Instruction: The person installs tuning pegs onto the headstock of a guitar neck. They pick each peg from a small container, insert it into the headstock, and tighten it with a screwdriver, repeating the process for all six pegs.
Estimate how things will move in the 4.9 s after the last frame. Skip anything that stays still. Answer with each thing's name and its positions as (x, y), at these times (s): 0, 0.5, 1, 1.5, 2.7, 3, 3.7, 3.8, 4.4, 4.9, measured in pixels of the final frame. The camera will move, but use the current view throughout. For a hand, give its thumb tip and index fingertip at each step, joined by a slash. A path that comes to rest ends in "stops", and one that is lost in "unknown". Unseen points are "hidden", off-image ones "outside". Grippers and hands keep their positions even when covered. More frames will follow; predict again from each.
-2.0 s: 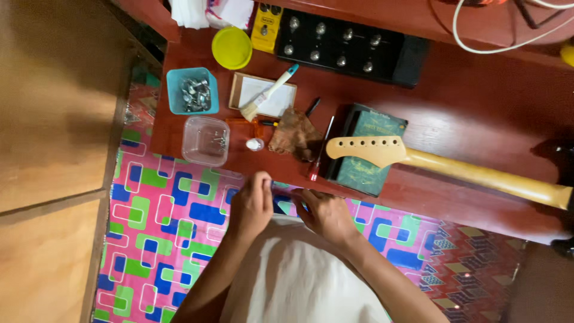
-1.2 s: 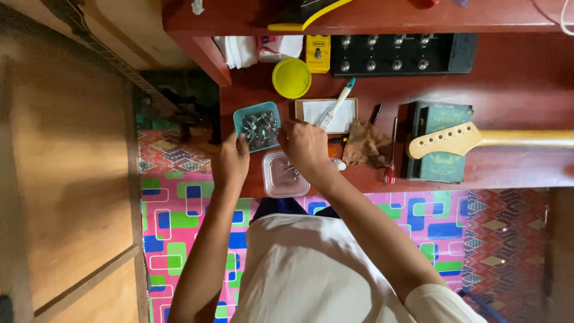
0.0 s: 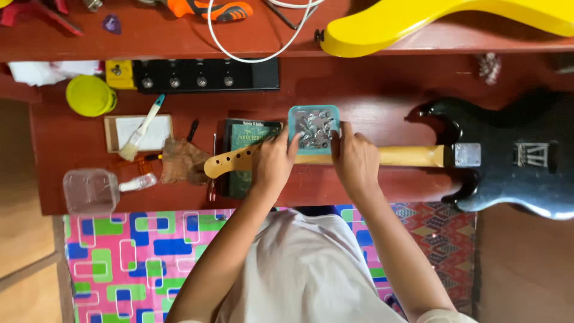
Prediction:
chrome tuning peg: hidden hidden hidden hidden (243, 152) (244, 156) (250, 159) (249, 158) (245, 159) (263, 153)
left hand: (299, 136)/(289, 123) (282, 156)/(284, 145) (261, 162)/(266, 154) (289, 151)/(301, 154) (238, 157)/(247, 151) (240, 162)/(248, 154) (247, 166)/(255, 159) (246, 166)/(253, 159) (246, 166)/(247, 154) (260, 151)/(267, 144)
right hand: (335, 136)/(342, 128) (333, 134)/(341, 112) (326, 127)/(327, 128) (291, 160)/(292, 155) (324, 123)/(329, 127) (323, 123)/(324, 129) (324, 117)/(325, 119) (330, 115)/(329, 115) (329, 124)/(330, 128) (329, 123)/(328, 130)

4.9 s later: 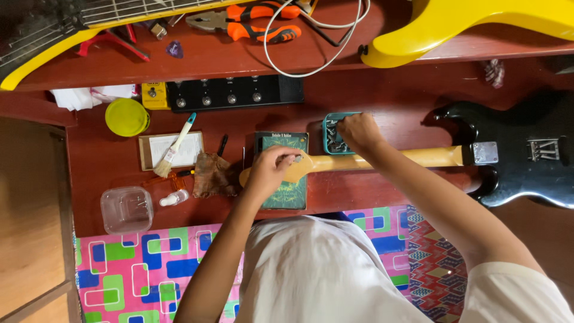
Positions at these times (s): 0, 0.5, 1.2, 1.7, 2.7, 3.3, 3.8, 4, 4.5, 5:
left hand: (294, 157)/(301, 150) (295, 152)/(292, 139) (300, 154)/(297, 142) (301, 160)/(293, 142) (297, 157)/(299, 139) (300, 163)/(299, 142) (301, 160)/(297, 138) (302, 160)/(299, 140) (303, 161)/(297, 140) (307, 161)/(300, 142)
right hand: (348, 130)/(348, 136) (351, 131)/(348, 138) (346, 138)/(346, 138) (349, 160)/(345, 156) (337, 182)/(336, 177) (338, 169)/(338, 168) (335, 193)/(333, 182) (346, 161)/(344, 149) (340, 183)/(337, 176) (363, 144)/(359, 137)

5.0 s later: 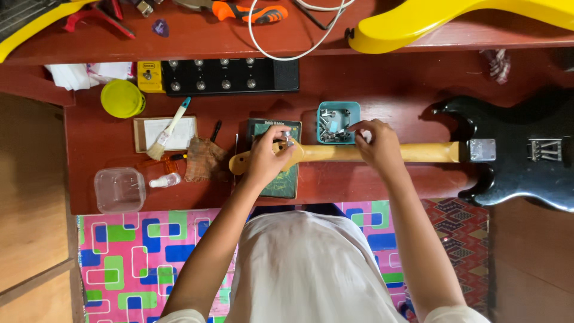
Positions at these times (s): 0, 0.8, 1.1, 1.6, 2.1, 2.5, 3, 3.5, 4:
teal plastic container of metal parts: (338, 122) (340, 115) (287, 117) (186, 156) (194, 149) (190, 192) (186, 190) (192, 188) (192, 188)
left hand: (295, 151)/(288, 132) (323, 115)/(318, 119) (264, 122)/(264, 126) (163, 162)/(169, 169) (171, 154)/(172, 160) (166, 205)/(169, 213) (178, 202)/(179, 208) (178, 206)/(172, 214) (271, 189)/(238, 178)
right hand: (355, 136)/(351, 130) (354, 121)/(349, 117) (312, 121)/(309, 115) (241, 182)/(247, 164) (213, 182)/(215, 168) (213, 196)/(210, 182) (190, 186)/(183, 186) (313, 184)/(301, 150) (344, 165)/(340, 144)

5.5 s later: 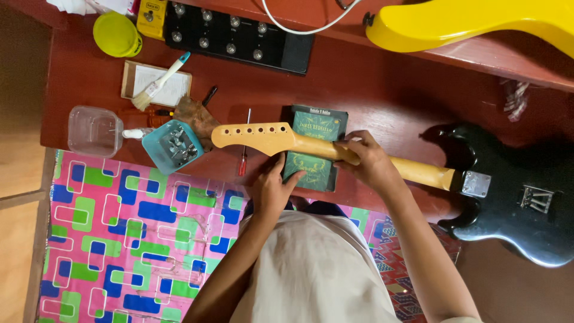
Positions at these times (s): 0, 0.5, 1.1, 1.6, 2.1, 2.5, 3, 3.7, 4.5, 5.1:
green book: (315, 149) (320, 151) (335, 148) stops
chrome tuning peg: hidden hidden hidden hidden (281, 174) (288, 146) (280, 128) stops
left hand: (304, 175)/(283, 156) (302, 177)/(279, 158) (319, 176)/(305, 152) (281, 184)/(278, 175) (275, 176)/(283, 164) (279, 158)/(283, 133) (277, 134)/(274, 125) (277, 138)/(276, 134) (138, 157)/(123, 145) (142, 149)/(146, 136)
right hand: (341, 164)/(338, 143) (340, 175)/(338, 141) (363, 175)/(367, 140) (366, 175)/(371, 146) (289, 177)/(289, 160) (295, 146)/(298, 134) (284, 126)/(279, 117) (277, 125)/(274, 116) (193, 153)/(188, 145) (174, 146)/(166, 154)

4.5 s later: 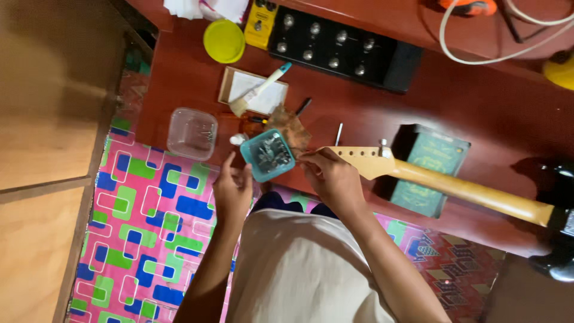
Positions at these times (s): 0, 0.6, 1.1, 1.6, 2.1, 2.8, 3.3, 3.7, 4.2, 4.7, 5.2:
left hand: (247, 165)/(233, 151) (242, 155)/(244, 142) (242, 153)/(244, 148) (238, 147)/(243, 144) (241, 146)/(244, 145) (235, 161)/(236, 151) (368, 158)/(384, 153) (377, 151)/(396, 142) (377, 151)/(389, 147) (378, 151)/(389, 146) (341, 187)/(320, 171)
right hand: (307, 167)/(303, 159) (275, 155)/(267, 163) (279, 157)/(277, 162) (272, 152)/(276, 155) (279, 156)/(277, 161) (279, 161)/(286, 160) (397, 152)/(398, 151) (392, 154)/(393, 153) (393, 153)/(394, 153) (386, 154)/(392, 153) (389, 156)/(394, 155)

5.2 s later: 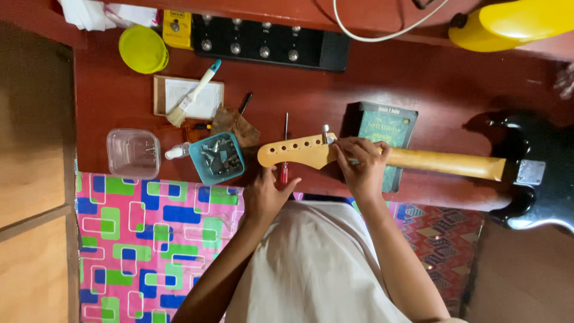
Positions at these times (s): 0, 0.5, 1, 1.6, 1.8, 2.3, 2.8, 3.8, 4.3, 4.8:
red-handled screwdriver: (284, 163) (264, 193) (287, 227) (374, 192) (395, 174) (386, 147) (378, 150) (356, 149) (356, 152) (356, 154)
left hand: (297, 181)/(273, 169) (263, 203)/(261, 201) (286, 227)/(283, 223) (385, 202)/(388, 178) (337, 154)/(342, 146) (328, 145)/(333, 142) (327, 144)/(332, 142) stops
right hand: (333, 145)/(336, 144) (334, 148)/(333, 143) (341, 151)/(340, 142) (369, 200)/(367, 191) (393, 178)/(390, 170) (389, 149)/(387, 143) (373, 152)/(376, 145) (365, 145)/(365, 142) (364, 146)/(364, 142) (371, 149)/(386, 149)

